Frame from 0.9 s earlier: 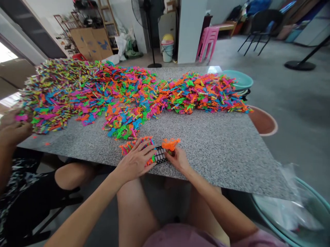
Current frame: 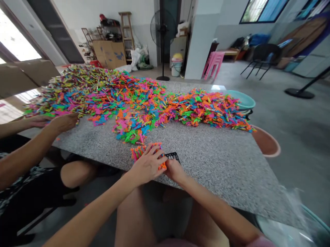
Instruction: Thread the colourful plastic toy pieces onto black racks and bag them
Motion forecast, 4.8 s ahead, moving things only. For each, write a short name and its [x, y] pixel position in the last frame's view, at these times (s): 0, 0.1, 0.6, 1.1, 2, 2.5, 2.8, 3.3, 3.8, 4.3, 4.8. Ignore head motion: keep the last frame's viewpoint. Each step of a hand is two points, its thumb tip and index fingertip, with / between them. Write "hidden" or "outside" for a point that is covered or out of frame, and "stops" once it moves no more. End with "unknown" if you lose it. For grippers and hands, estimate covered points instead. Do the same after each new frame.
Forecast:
green toy gun piece: hidden hidden hidden [185, 140] [200, 149] [178, 150] [167, 154] [163, 150] stops
green and pink toy pieces: hidden hidden hidden hidden hidden [200, 150] [200, 150] [200, 150] [194, 157] [172, 162] hidden
right hand: [165, 173]/[163, 170] [169, 170]/[166, 166] [136, 148]/[129, 142] [202, 147]/[191, 141] [199, 153]/[204, 157] [168, 157]/[167, 157] [163, 157]/[160, 155] [194, 151]/[185, 145] [192, 157]/[190, 159] [167, 171]/[168, 170] [173, 149]/[174, 146]

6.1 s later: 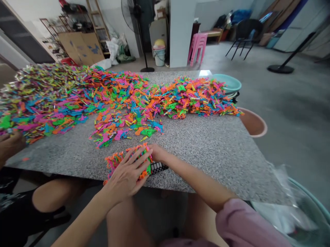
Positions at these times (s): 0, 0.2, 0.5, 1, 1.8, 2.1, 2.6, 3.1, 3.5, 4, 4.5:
blue toy gun piece: [158, 127] [158, 127] [158, 127] [161, 126] [151, 170] [150, 168] [150, 168] hidden hidden hidden hidden
blue toy gun piece: hidden hidden hidden hidden [157, 129] [156, 127] [164, 141] [155, 150] [152, 153] stops
green toy gun piece: [148, 132] [148, 132] [148, 132] [148, 132] [148, 132] [148, 132] [148, 132] [148, 132] [148, 132] [148, 139] hidden

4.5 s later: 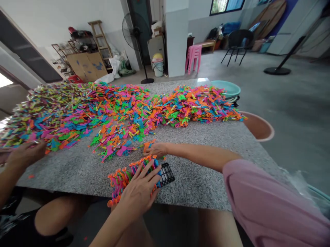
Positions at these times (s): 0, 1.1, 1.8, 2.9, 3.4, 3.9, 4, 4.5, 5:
green toy gun piece: hidden [202, 143] [162, 176] [162, 179] [162, 179] hidden hidden hidden hidden
orange and blue toy pieces: [148, 146] [192, 161] [192, 161] [164, 160] [162, 166] hidden hidden hidden hidden
left hand: [158, 186]/[161, 181] [158, 186]/[161, 179] [164, 191]/[165, 167] [158, 185]/[162, 177] [160, 184]/[166, 176] [162, 187]/[166, 175] [163, 186]/[167, 174] [158, 184]/[165, 173] [159, 185]/[164, 173]
right hand: [153, 154]/[153, 156] [192, 152]/[195, 151] [163, 184]/[163, 180] [160, 167]/[159, 165] [159, 170]/[156, 169] [144, 131]/[139, 127] [149, 131]/[145, 130] [172, 145]/[163, 143] [172, 142]/[170, 143]

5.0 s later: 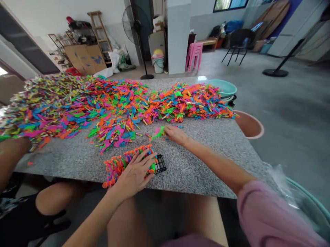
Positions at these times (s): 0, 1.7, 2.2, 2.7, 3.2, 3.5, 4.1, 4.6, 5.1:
green and pink toy pieces: [158, 132] [157, 162] hidden hidden hidden hidden hidden hidden hidden
blue and green toy pieces: hidden [173, 143] [175, 145] [159, 144] [157, 150] [160, 147] [165, 146] [156, 151] hidden
left hand: [151, 172]/[156, 162] [154, 173]/[158, 158] [157, 166]/[158, 160] [156, 166]/[158, 161] [156, 165]/[158, 160] [156, 166]/[158, 160] [154, 167]/[159, 160] [157, 167]/[162, 161] [158, 167]/[161, 162]
right hand: [166, 135]/[164, 136] [159, 170]/[158, 166] [184, 140]/[180, 140] [155, 154]/[154, 151] [156, 157]/[151, 156] [157, 156]/[153, 155] [160, 156]/[156, 154] [157, 157]/[154, 156] [180, 137]/[177, 137]

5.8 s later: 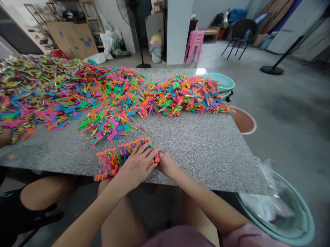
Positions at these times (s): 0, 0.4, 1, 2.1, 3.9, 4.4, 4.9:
blue and green toy pieces: hidden hidden hidden hidden hidden [173, 146] [159, 158]
right hand: [157, 164]/[155, 162] [146, 131]/[146, 126] [116, 104]/[121, 102] [179, 147]/[183, 136] [130, 129]/[128, 126] [163, 157]/[163, 155] [163, 165]/[159, 162]

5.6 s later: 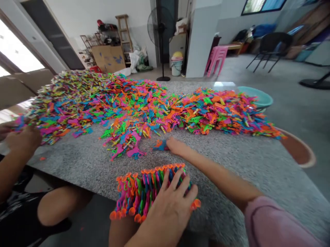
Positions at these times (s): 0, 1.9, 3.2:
right hand: [168, 148]/[167, 150] outside outside

